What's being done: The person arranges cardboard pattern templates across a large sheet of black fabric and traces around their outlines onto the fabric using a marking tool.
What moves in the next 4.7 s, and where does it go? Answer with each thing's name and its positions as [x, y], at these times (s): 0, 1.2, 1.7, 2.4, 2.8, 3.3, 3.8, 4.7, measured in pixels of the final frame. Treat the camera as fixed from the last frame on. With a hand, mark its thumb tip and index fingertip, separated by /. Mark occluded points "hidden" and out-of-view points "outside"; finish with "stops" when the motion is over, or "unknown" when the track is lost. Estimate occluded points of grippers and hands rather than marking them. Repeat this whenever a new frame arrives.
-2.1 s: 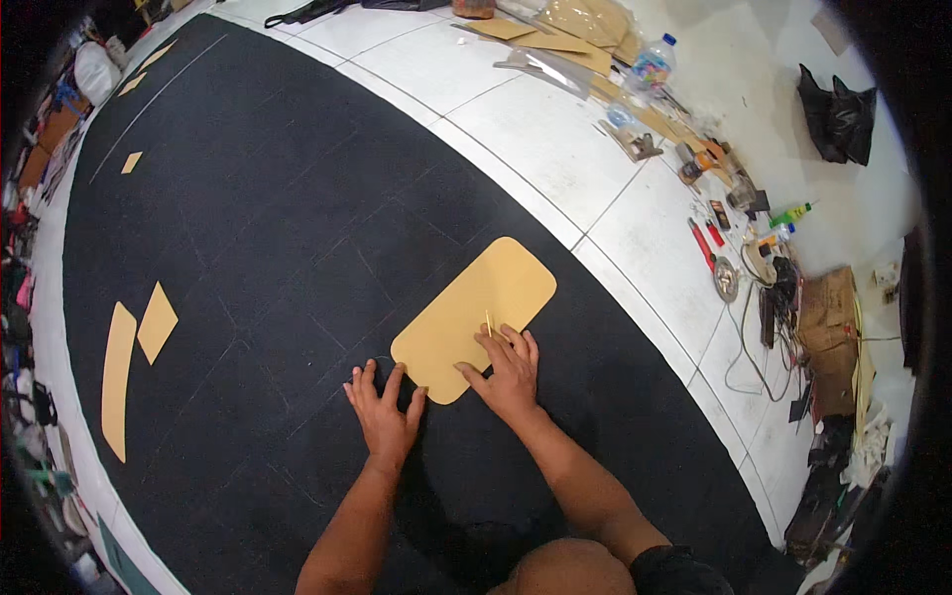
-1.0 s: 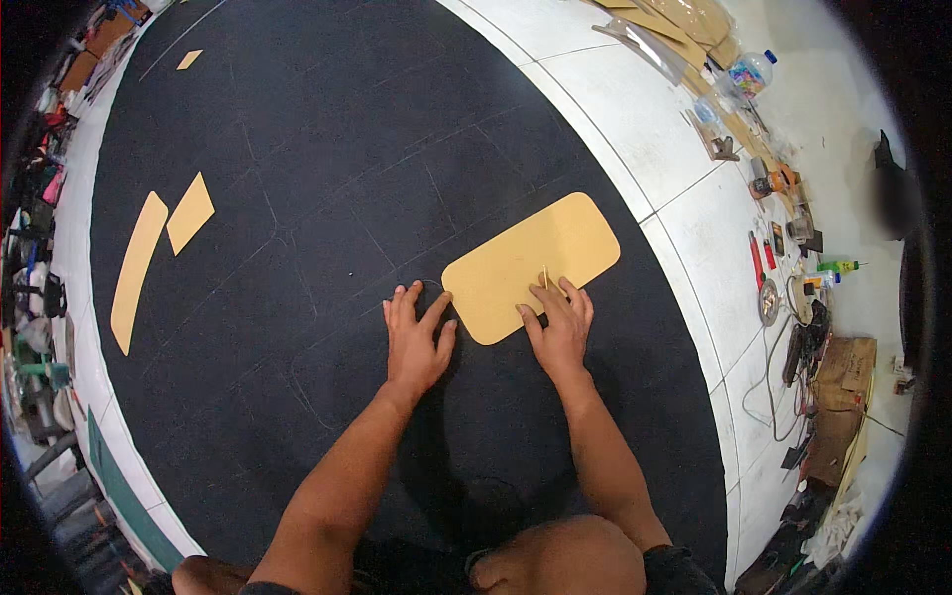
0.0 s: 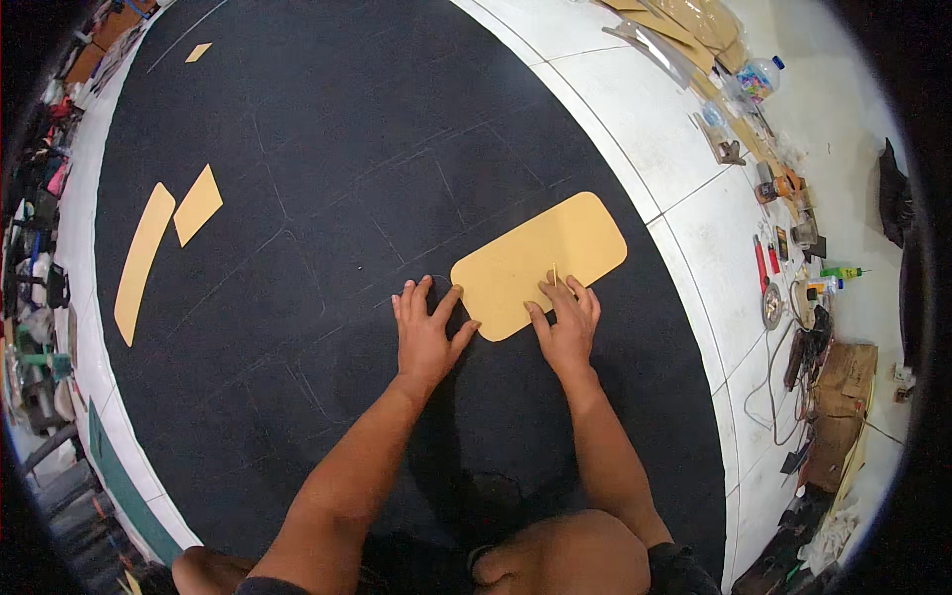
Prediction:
thin marking pen: [555, 277] [564, 291] [474, 289] [465, 273] [497, 240] [588, 190] [603, 187] [640, 252]
left hand: [473, 326]/[454, 289] [528, 330]/[525, 310] [532, 340]/[525, 302] [538, 345]/[529, 304] [535, 341]/[523, 298] [525, 326]/[520, 293] [525, 322]/[531, 289] [524, 321]/[530, 288]
right hand: [531, 306]/[544, 286] [545, 306]/[555, 276] [474, 288]/[469, 288] [462, 279]/[461, 274] [491, 244]/[490, 241] [574, 194]/[574, 196] [596, 188]/[594, 190] [635, 250]/[633, 248]

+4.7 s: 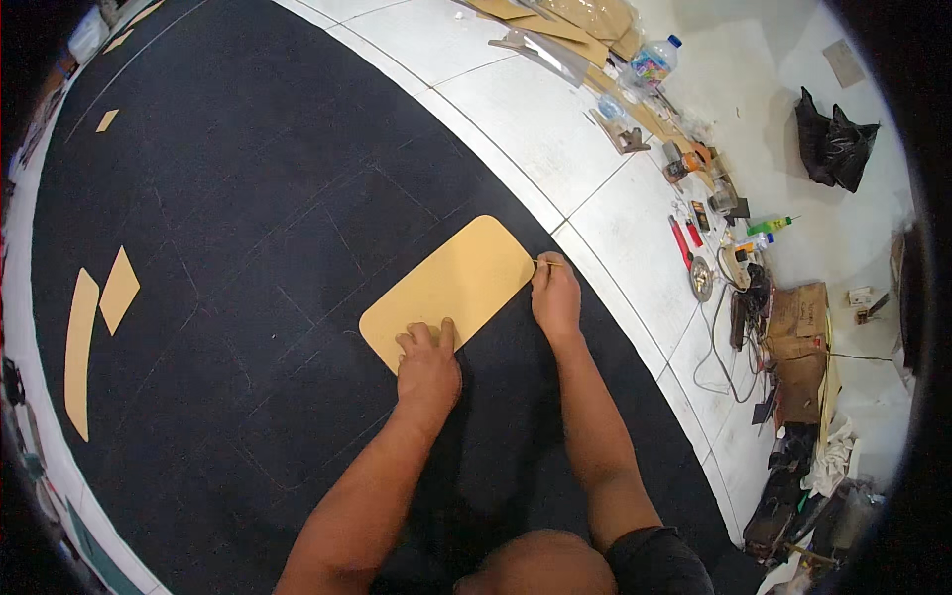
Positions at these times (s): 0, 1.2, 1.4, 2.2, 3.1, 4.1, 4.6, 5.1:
thin marking pen: [549, 263] [453, 354] [437, 373] [431, 377] hidden [374, 323] [402, 280] [521, 200]
left hand: [444, 356]/[444, 323] [430, 335]/[446, 322] [436, 330]/[450, 320] [424, 329]/[448, 319] [445, 321]/[433, 321] [460, 348]/[440, 318] [460, 360]/[446, 324] [466, 358]/[453, 321]
right hand: [543, 262]/[541, 260] [452, 363]/[452, 355] [435, 380]/[435, 374] [429, 383]/[427, 375] [390, 367]/[389, 357] [372, 327]/[373, 323] [399, 285]/[399, 281] [506, 204]/[506, 206]

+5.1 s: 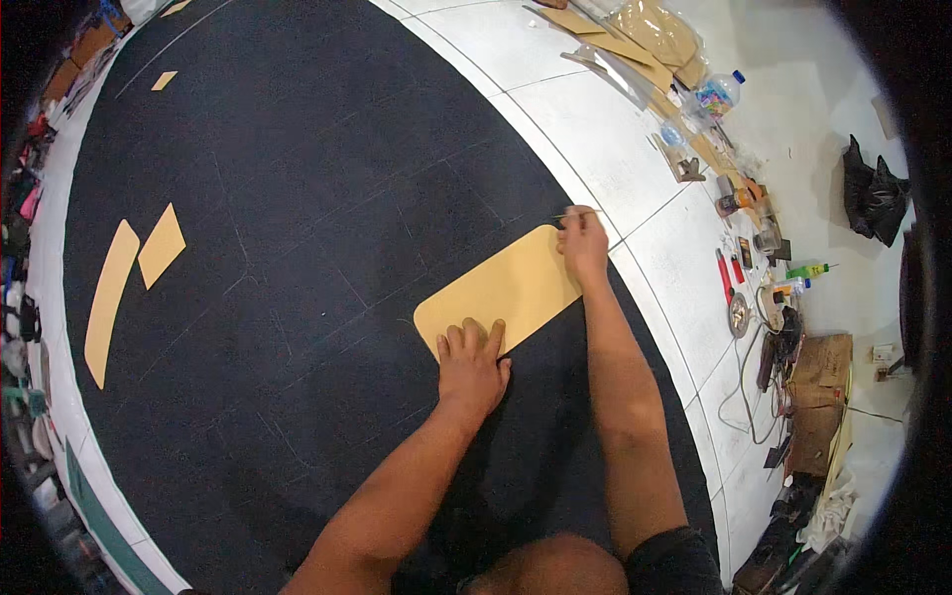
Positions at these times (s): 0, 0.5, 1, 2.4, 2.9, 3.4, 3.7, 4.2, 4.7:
rounded rectangular cardboard template: [500, 297] [253, 415] [199, 516] [181, 547] [181, 547] [181, 547] [190, 539] [194, 584] [191, 580]
thin marking pen: [576, 214] [483, 479] [472, 442] hidden hidden hidden hidden hidden hidden
left hand: [505, 362]/[498, 324] [278, 489]/[256, 448] [225, 562]/[206, 550] unknown
right hand: [561, 216]/[560, 218] [476, 487]/[463, 484] [464, 457]/[461, 439] unknown

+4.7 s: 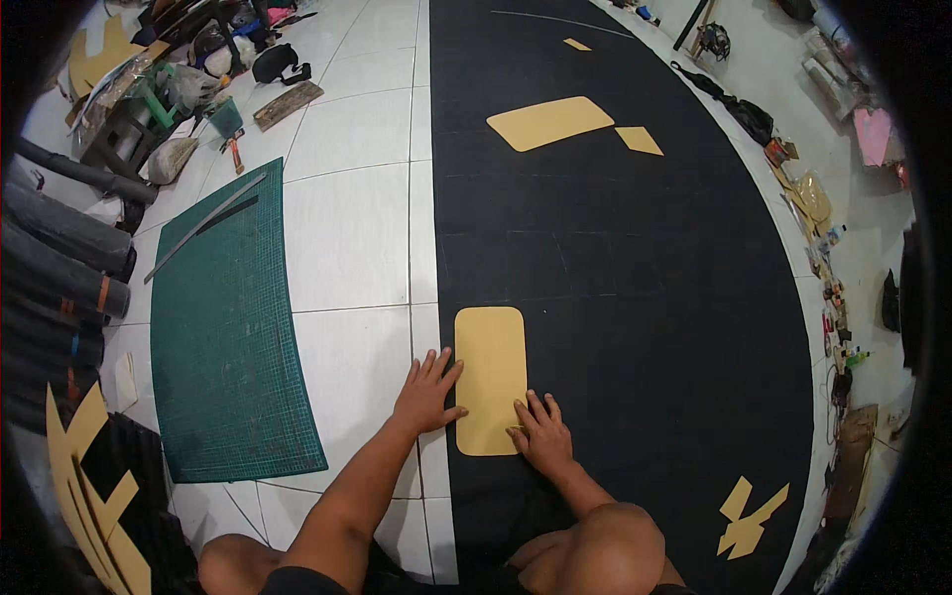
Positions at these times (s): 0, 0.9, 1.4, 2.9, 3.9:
right hand: [510, 431]/[518, 403] [504, 431]/[510, 404] [489, 359]/[495, 330] stops

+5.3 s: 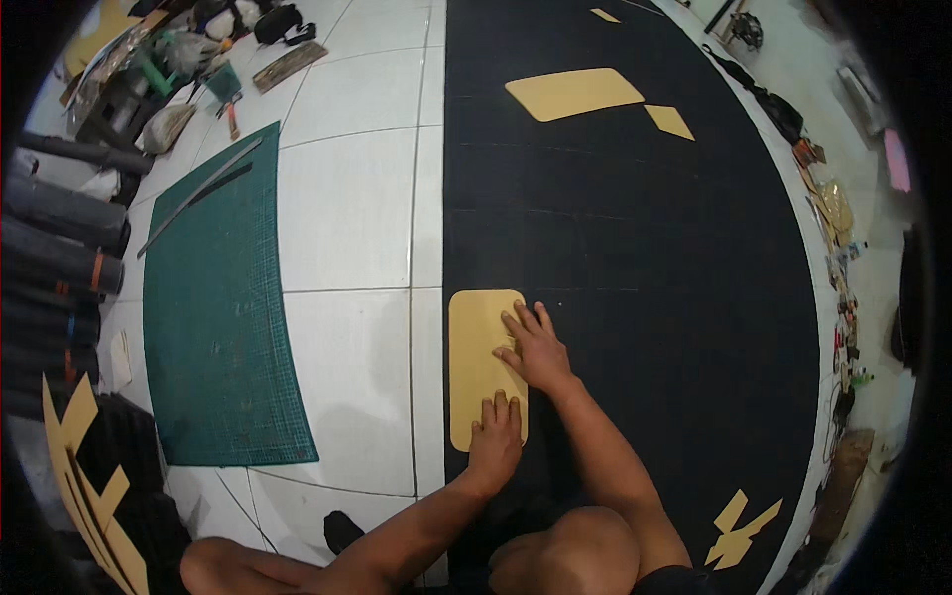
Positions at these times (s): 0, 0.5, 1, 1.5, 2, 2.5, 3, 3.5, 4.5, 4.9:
thin marking pen: hidden hidden hidden [468, 369] [460, 370] [461, 307] [467, 291] [499, 288] [524, 306] [525, 344]
left hand: [519, 440]/[512, 399] [515, 434]/[506, 391] [509, 415]/[505, 375] [515, 401]/[509, 370] [512, 403]/[510, 379] [511, 406]/[508, 366] [511, 407]/[507, 368] [509, 410]/[506, 369] [506, 424]/[499, 367] [504, 424]/[497, 366]
right hand: [498, 353]/[506, 315] [495, 353]/[502, 314] [505, 342]/[511, 319] [457, 375]/[453, 371] [458, 384]/[454, 375] [458, 321]/[456, 313] [459, 303]/[460, 298] [491, 289]/[494, 287] [524, 310]/[527, 305] [523, 337]/[524, 328]

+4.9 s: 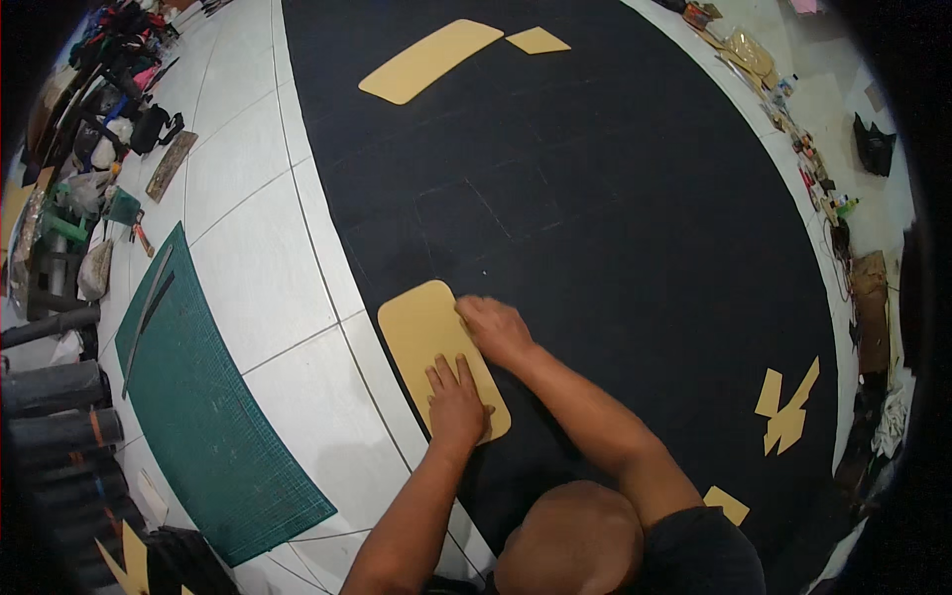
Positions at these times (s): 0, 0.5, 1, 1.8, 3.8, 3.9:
thin marking pen: [472, 327] [494, 374] [515, 421] [506, 427] hidden hidden
left hand: [490, 409]/[458, 358] [488, 408]/[457, 352] [471, 418]/[461, 350] [469, 420]/[460, 352] [471, 391]/[468, 355] [470, 391]/[467, 353]
right hand: [467, 321]/[464, 313] [515, 412]/[511, 406] [521, 425]/[516, 416] [512, 434]/[507, 428] [747, 499]/[750, 458] [779, 520]/[793, 479]

